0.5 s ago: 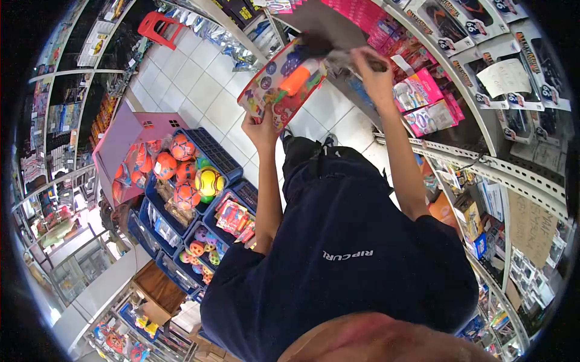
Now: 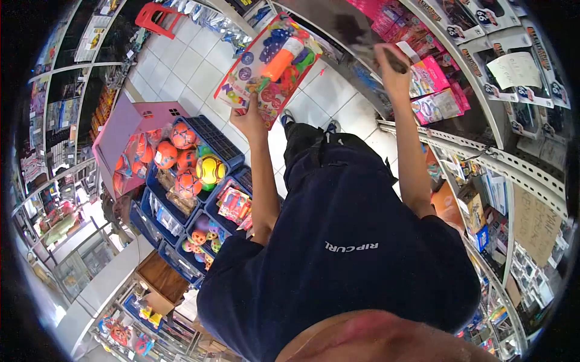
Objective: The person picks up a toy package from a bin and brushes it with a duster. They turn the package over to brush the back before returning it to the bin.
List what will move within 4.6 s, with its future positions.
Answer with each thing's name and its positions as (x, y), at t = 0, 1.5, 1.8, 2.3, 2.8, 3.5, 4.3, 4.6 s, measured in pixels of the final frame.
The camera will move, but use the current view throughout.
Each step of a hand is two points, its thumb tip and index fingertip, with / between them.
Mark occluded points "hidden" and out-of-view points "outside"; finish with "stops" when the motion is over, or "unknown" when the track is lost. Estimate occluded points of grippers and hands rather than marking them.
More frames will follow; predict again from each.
colorful toy package with red trim: (270, 70) (271, 68) (264, 76) (254, 76) (269, 74) (271, 69) (269, 72) (263, 75)
black and grey feather duster: (367, 45) (333, 58) (347, 41) (314, 47) (317, 31) (358, 20) (360, 39) (355, 47)
left hand: (256, 94)/(250, 94) (255, 95)/(249, 91) (253, 101)/(247, 98) (244, 101)/(240, 99) (257, 98)/(256, 99) (257, 96)/(253, 94) (252, 101)/(246, 98) (249, 102)/(241, 99)
right hand: (376, 50)/(374, 50) (364, 35)/(361, 37) (370, 29)/(369, 34) (329, 55)/(324, 56) (346, 32)/(342, 32) (373, 20)/(371, 19) (381, 33)/(379, 31) (387, 41)/(384, 41)

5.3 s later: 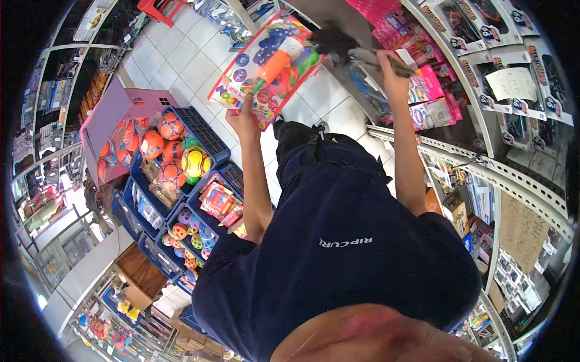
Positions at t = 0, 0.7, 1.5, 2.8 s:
colorful toy package with red trim: (267, 69) (292, 72) (277, 64) (261, 38)
black and grey feather duster: (355, 52) (373, 43) (363, 42) (299, 80)
left hand: (250, 95)/(242, 91) (275, 94)/(271, 91) (253, 91)/(247, 88) (250, 57)/(245, 53)
right hand: (377, 56)/(374, 57) (394, 49)/(391, 50) (391, 46)/(385, 43) (321, 68)/(320, 70)

